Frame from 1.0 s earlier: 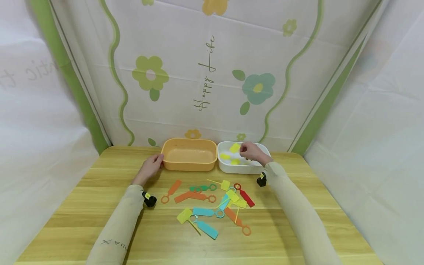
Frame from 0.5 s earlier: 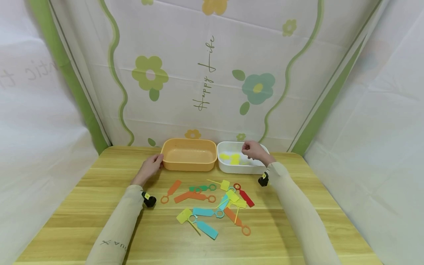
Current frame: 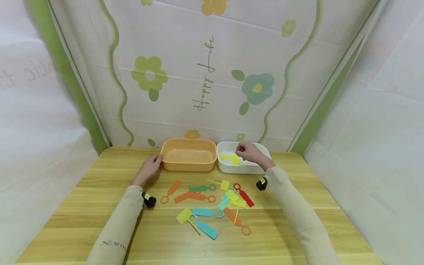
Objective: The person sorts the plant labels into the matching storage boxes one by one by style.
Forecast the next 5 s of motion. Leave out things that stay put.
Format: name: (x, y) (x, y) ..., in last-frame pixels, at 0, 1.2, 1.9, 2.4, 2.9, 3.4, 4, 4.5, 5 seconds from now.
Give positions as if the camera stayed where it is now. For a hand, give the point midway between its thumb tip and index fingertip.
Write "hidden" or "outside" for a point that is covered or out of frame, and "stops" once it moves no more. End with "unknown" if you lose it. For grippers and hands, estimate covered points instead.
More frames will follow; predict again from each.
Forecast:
yellow T-shaped plant label: (185, 216) (185, 216) (185, 216) (185, 216) (184, 217) (180, 226) (186, 211) (201, 181) (214, 162)
right hand: (237, 154) (213, 185) (203, 213) (198, 231) (199, 233) (201, 229) (206, 213) (218, 188) (230, 168)

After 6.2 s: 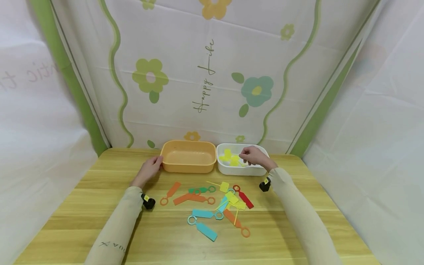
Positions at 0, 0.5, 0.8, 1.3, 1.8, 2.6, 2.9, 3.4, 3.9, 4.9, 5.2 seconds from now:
yellow T-shaped plant label: (224, 187) (224, 187) (224, 187) (224, 187) (224, 187) (224, 187) (223, 186) (223, 186) (222, 187) (232, 166) (238, 161)
right hand: (241, 158) (240, 158) (240, 155) (237, 157) (232, 165) (223, 185) (222, 187) (222, 188) (220, 184) (232, 162) (239, 156)

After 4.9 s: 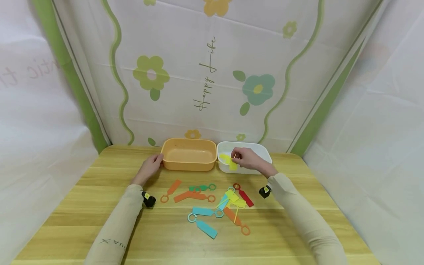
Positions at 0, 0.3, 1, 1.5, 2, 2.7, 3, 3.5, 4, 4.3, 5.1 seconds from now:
yellow T-shaped plant label: (233, 165) (239, 159) (251, 159) (256, 161) (256, 165) stops
right hand: (233, 161) (240, 155) (252, 155) (258, 157) (259, 157) (252, 162) (248, 167) (241, 183) (233, 195) (230, 198) (231, 193)

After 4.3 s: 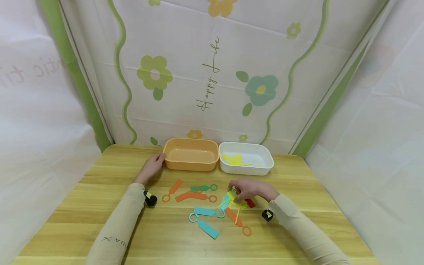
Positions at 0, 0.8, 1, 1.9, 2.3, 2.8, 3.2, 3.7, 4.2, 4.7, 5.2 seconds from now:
yellow T-shaped plant label: (232, 195) (233, 192) (233, 189) (247, 159) (253, 154) (257, 155) (258, 157) (257, 163) stops
right hand: (232, 198) (233, 194) (234, 190) (248, 161) (254, 155) (258, 156) (259, 157) (261, 155) (262, 156) (256, 166) (250, 179)

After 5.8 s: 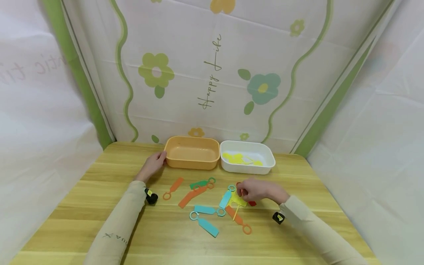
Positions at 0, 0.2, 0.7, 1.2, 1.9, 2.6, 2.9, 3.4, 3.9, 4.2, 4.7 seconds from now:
yellow T-shaped plant label: (241, 202) (241, 202) (237, 208) (233, 208) (233, 206) hidden hidden hidden hidden hidden hidden
right hand: (243, 199) (241, 203) (238, 211) (237, 213) (239, 209) (243, 185) (248, 173) (255, 159) (258, 154) stops

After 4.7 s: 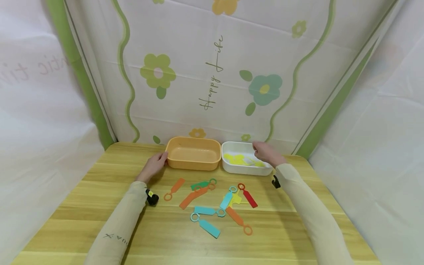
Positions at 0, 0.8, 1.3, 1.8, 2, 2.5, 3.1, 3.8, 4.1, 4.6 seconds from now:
red ring-top plant label: (248, 197) (248, 197) (248, 197) (248, 197) (248, 197) (248, 197) (248, 197) (254, 206) (256, 207) (258, 211)
right hand: (258, 153) (255, 152) (254, 154) (251, 162) (250, 166) (244, 185) (238, 200) stops

